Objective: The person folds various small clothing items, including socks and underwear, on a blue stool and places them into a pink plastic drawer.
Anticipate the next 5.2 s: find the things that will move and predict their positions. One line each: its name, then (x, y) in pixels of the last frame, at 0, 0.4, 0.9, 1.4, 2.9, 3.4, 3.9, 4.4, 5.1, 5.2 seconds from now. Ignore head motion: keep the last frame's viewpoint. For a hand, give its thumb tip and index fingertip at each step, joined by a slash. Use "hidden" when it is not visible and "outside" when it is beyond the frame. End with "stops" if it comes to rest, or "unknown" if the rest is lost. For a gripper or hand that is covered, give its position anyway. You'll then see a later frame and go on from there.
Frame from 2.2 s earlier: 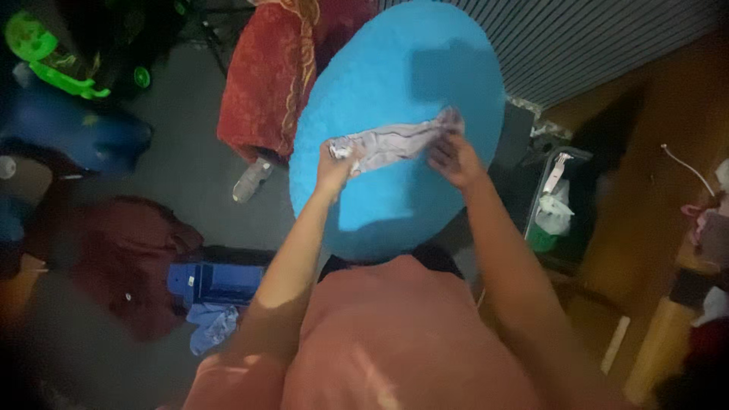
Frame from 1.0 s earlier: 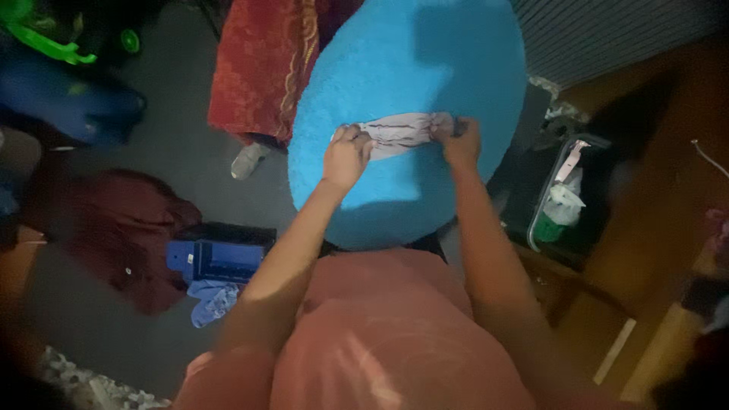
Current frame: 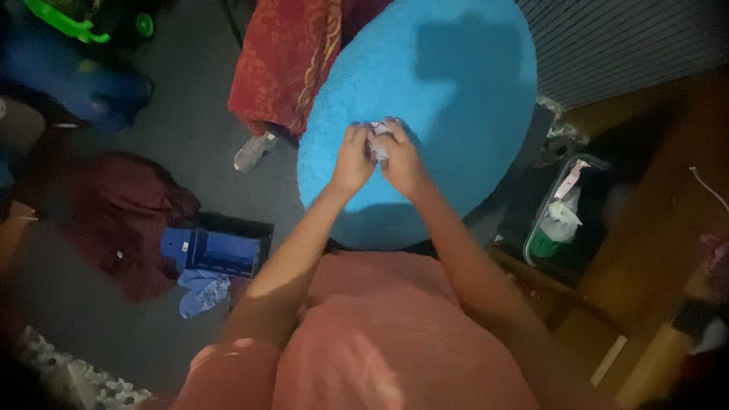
pale lavender underwear: (378, 141) (370, 139) (395, 141) (400, 142) (427, 128) (424, 107) (426, 125) (502, 130) (691, 263) (684, 261)
left hand: (374, 154)/(369, 133) (366, 148)/(351, 147) (381, 137)/(382, 146) (387, 138)/(379, 134) (400, 133)/(409, 130) (408, 121)/(397, 125) (412, 130)/(400, 146) (491, 154)/(483, 154) (662, 271)/(632, 247) (662, 274)/(629, 245)
right hand: (386, 154)/(378, 133) (387, 148)/(382, 125) (401, 142)/(397, 129) (413, 140)/(408, 127) (418, 138)/(426, 117) (413, 118)/(437, 91) (417, 142)/(424, 106) (484, 147)/(523, 115) (664, 281)/outside (653, 297)/outside

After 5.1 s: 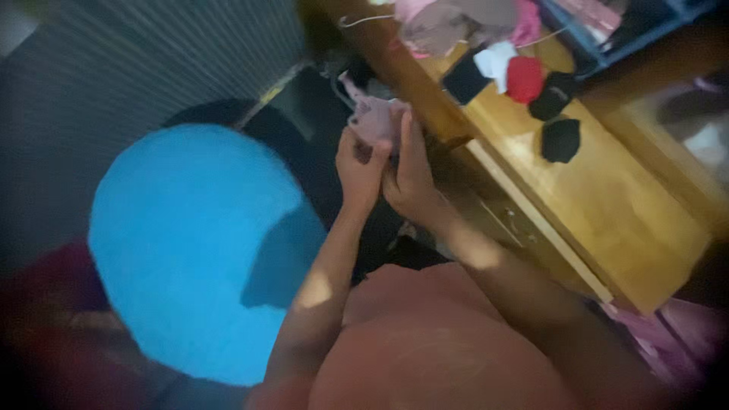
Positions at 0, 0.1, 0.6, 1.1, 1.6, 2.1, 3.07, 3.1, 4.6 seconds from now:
pale lavender underwear: (377, 121) (389, 110) (497, 94) (569, 69) (667, 155) (602, 221) (622, 239) (627, 240) hidden
folded red garment: (524, 79) (524, 79) (524, 79) (605, 22) outside (670, 224) (685, 259) (692, 260) hidden
folded black garment with logo: (552, 96) (552, 96) (552, 96) (640, 57) outside (685, 255) hidden hidden hidden
folded plain black garment: (560, 140) (560, 140) (536, 133) (620, 75) (727, 187) (667, 256) hidden hidden hidden
mauve-brown underwear: (461, 20) (461, 20) (461, 20) (461, 20) (461, 20) hidden hidden hidden outside
left hand: (385, 139)/(372, 136) (401, 124)/(382, 125) (505, 87)/(493, 88) (574, 65)/(558, 71) (670, 157)/(664, 152) (614, 219)/(601, 214) (621, 230)/(624, 222) (623, 232)/(628, 225) outside
right hand: (381, 156)/(403, 116) (405, 155)/(429, 109) (519, 131)/(559, 105) (604, 82)/(595, 78) (674, 184)/(686, 191) (638, 241)/(638, 265) (632, 241)/(635, 253) (631, 242)/(634, 252) outside

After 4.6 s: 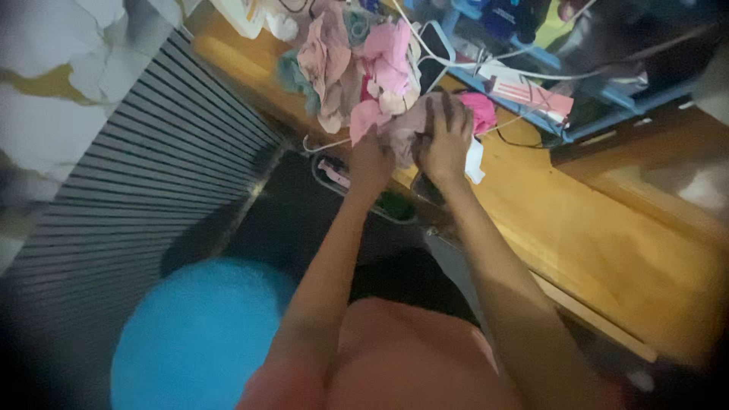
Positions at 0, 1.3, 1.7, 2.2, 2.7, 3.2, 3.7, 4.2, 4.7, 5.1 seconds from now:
mauve-brown underwear: (410, 128) (341, 186) (236, 254) (234, 318) (262, 326) (274, 324) (276, 327) (278, 341) (271, 347) (277, 345)
left hand: (389, 146)/(379, 130) (379, 349)/(342, 319) outside outside outside outside outside outside outside outside
right hand: (421, 135)/(428, 111) (394, 345)/(369, 286) outside outside (175, 409)/outside (184, 383)/(171, 374) (201, 370)/(197, 354) (203, 395)/(199, 379) outside outside

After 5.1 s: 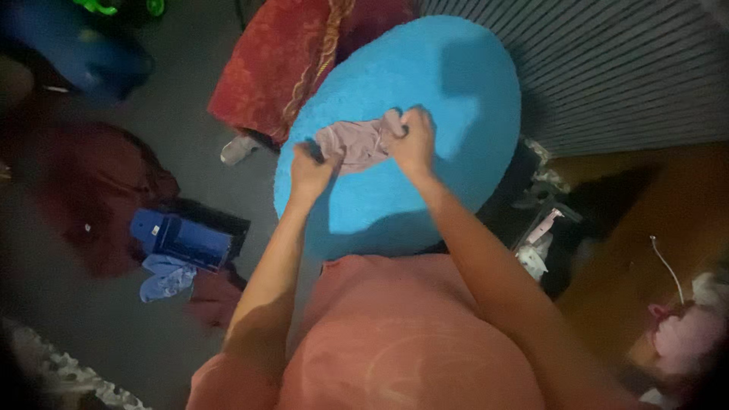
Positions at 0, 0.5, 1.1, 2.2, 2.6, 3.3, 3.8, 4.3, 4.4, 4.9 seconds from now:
mauve-brown underwear: (358, 143) (350, 146) (360, 140) (372, 126) (379, 116) (379, 131) (479, 251) outside outside outside
left hand: (337, 150)/(311, 146) (340, 149)/(326, 151) (346, 152)/(342, 150) (351, 137)/(361, 124) (374, 149)/(374, 152) (365, 142)/(364, 116) (477, 292)/(478, 259) outside outside outside
right hand: (392, 132)/(401, 126) (370, 148)/(357, 125) (361, 149)/(359, 122) (358, 136)/(368, 106) (369, 130)/(382, 100) (379, 171)/(409, 133) (487, 307)/(514, 294) outside outside outside

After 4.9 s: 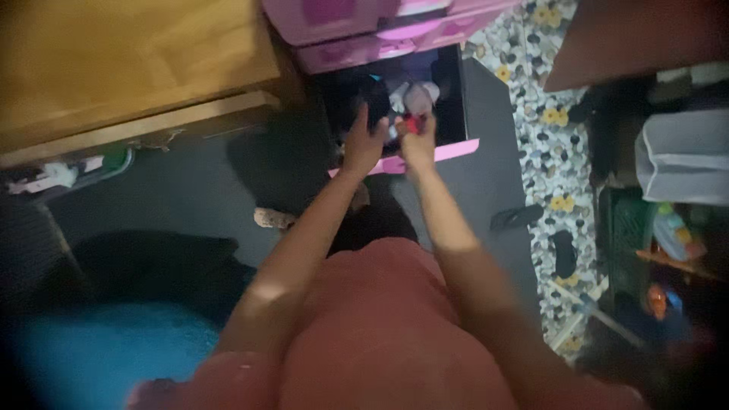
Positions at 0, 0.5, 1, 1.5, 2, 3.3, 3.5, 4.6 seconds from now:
left hand: (386, 119)/(359, 97) (137, 165)/(112, 152) outside (11, 295)/(7, 293) outside outside outside outside
right hand: (397, 116)/(420, 100) (142, 157)/(130, 138) outside outside outside outside outside outside

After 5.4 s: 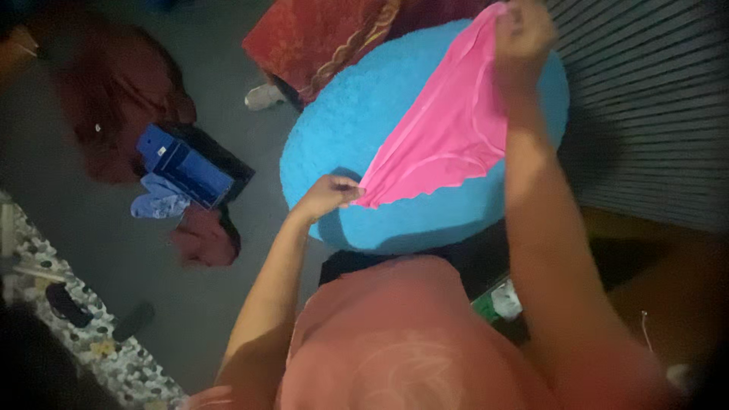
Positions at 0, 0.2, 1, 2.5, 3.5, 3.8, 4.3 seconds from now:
bright pink underwear: (450, 128) (436, 137) (429, 146) (439, 143) (421, 130) (405, 128) (428, 134)
left hand: (361, 192)/(361, 195) (359, 186)/(360, 190) (402, 139)/(395, 141) (430, 161)/(428, 150) (417, 130)/(421, 125) (398, 134)/(377, 127) (417, 149)/(420, 132)
right hand: (503, 17)/(510, 21) (414, 131)/(416, 122) (389, 171)/(383, 161) (456, 160)/(462, 153) (426, 141)/(432, 136) (419, 150)/(416, 124) (424, 140)/(427, 128)

